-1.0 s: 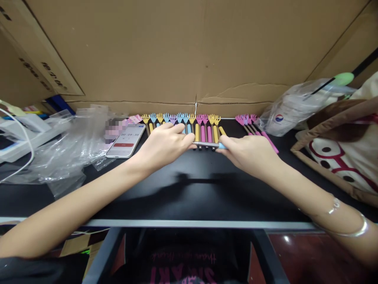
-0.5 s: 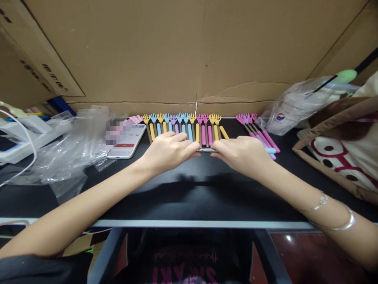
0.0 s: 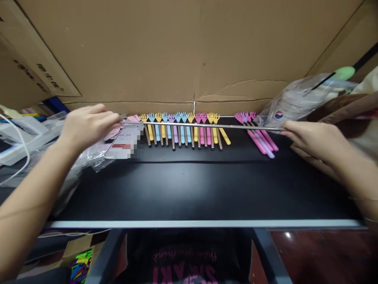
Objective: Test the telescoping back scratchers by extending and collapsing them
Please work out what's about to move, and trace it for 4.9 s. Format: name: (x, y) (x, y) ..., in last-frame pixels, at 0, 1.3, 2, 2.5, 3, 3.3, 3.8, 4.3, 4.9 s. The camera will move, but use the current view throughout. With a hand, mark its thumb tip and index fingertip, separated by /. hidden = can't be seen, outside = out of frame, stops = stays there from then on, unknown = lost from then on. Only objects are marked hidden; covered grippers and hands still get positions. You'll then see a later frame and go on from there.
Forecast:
blue telescoping back scratcher: (202, 125) (204, 145) (206, 131) (203, 131) (201, 133) (202, 134) (203, 144) (204, 155) (203, 137)
left hand: (119, 121)/(113, 126) (196, 144)/(183, 147) (137, 131)/(130, 130) (107, 130)/(102, 133) (101, 129)/(96, 134) (110, 129)/(104, 133) (174, 145)/(159, 146) (194, 156)/(181, 155) (133, 132)/(125, 135)
right hand: (277, 134)/(290, 137) (210, 146)/(220, 148) (268, 135)/(282, 138) (292, 143)/(300, 140) (294, 151)/(299, 145) (294, 143)/(303, 145) (233, 143)/(239, 146) (213, 154)/(220, 155) (264, 141)/(280, 146)

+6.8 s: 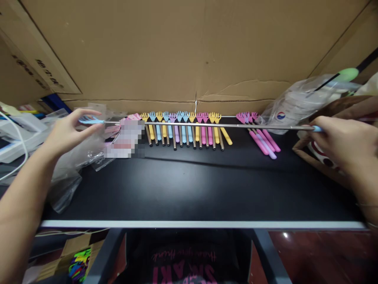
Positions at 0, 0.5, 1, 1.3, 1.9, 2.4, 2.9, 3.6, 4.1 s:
blue telescoping back scratcher: (204, 125) (201, 126) (199, 131) (199, 131) (207, 127) (203, 126) (202, 130) (203, 136) (203, 149)
left hand: (103, 128)/(100, 117) (88, 118)/(86, 112) (87, 118)/(89, 119) (91, 120)/(94, 120) (116, 126)/(123, 130) (95, 118)/(101, 117) (87, 113)/(93, 118) (120, 125)/(116, 127) (172, 149)/(165, 146)
right hand: (308, 129)/(312, 131) (294, 128)/(303, 126) (294, 132)/(304, 137) (296, 132)/(306, 136) (299, 129)/(310, 133) (299, 129)/(309, 134) (295, 133)/(308, 136) (271, 136)/(287, 141) (226, 152)/(234, 152)

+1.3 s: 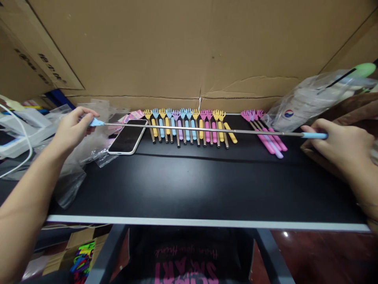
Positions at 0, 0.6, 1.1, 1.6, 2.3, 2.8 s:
blue telescoping back scratcher: (204, 129) (212, 125) (208, 124) (207, 128) (208, 134) (208, 148)
left hand: (94, 116)/(98, 117) (120, 123)/(127, 127) (99, 115)/(105, 113) (90, 109)/(96, 115) (124, 121)/(120, 124) (177, 147)/(170, 144)
right hand: (305, 131)/(316, 135) (309, 128)/(320, 132) (308, 128)/(319, 133) (304, 132)/(318, 135) (279, 135)/(296, 140) (232, 151)/(240, 151)

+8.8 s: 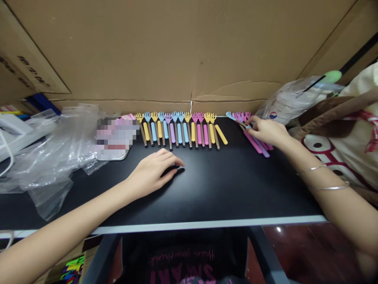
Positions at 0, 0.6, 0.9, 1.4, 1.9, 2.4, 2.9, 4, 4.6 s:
blue telescoping back scratcher: (245, 127) (241, 133) (241, 134) (240, 132) (237, 127) stops
yellow-claw telescoping back scratcher: (215, 132) (215, 132) (215, 132) (215, 132) (215, 132) (220, 132) (223, 132) (230, 130) (226, 126)
yellow handle sleeve: (221, 134) (221, 134) (221, 134) (221, 134) (219, 132) (226, 135) (230, 137) (233, 134) (236, 130)
left hand: (177, 169)/(181, 169) (177, 169)/(182, 169) (177, 169)/(182, 169) (177, 169)/(182, 169) (189, 159)/(193, 159) (214, 146)/(216, 143) (217, 154)/(216, 144) (216, 153)/(217, 142) (219, 150)/(219, 139)
right hand: (247, 129)/(248, 124) (239, 135)/(241, 130) (239, 135)/(242, 129) (237, 130)/(237, 126) (220, 140)/(216, 137) (224, 141)/(225, 138) (228, 142)/(227, 132) (235, 140)/(228, 133) (234, 137)/(227, 129)

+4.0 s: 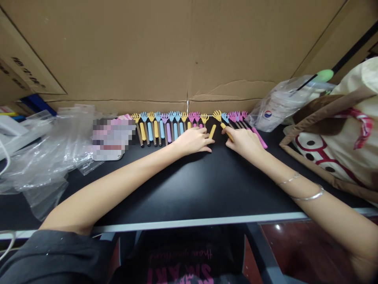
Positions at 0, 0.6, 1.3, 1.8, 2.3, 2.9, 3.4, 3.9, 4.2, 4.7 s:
yellow-claw telescoping back scratcher: (226, 129) (221, 125) (184, 148) (171, 142) stops
yellow handle sleeve: (228, 133) (231, 128) (206, 144) (209, 131) (220, 137) (218, 140) (218, 138) (218, 139) (218, 140) (217, 146)
left hand: (212, 152)/(212, 141) (214, 149)/(214, 137) (190, 152)/(188, 147) (174, 143)/(177, 140) (173, 141)/(178, 138) (173, 142)/(179, 136) (173, 142)/(178, 137) (173, 144)/(179, 139) (172, 143)/(178, 137) (169, 142)/(180, 139)
right hand: (230, 138)/(224, 132) (229, 136)/(222, 128) (203, 156)/(199, 146) (207, 133)/(203, 129) (214, 139)/(213, 138) (211, 143)/(210, 140) (213, 141)/(210, 138) (216, 141)/(211, 139) (214, 143)/(211, 140) (211, 148)/(209, 149)

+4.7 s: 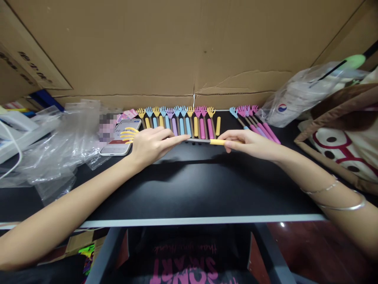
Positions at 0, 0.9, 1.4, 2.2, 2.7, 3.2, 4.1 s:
yellow-claw telescoping back scratcher: (176, 139) (177, 142) (179, 143) (180, 141) (182, 144) (183, 147) (184, 147)
left hand: (176, 137)/(187, 134) (181, 142)/(185, 140) (183, 143)/(185, 142) (181, 141)/(187, 136) (183, 146)/(187, 141) (185, 148)/(186, 146) (184, 149)/(187, 145)
right hand: (221, 144)/(217, 146) (222, 139)/(217, 138) (225, 137)/(220, 132) (223, 144)/(218, 139) (220, 147)/(221, 144) (218, 148)/(219, 143) (214, 153)/(216, 156)

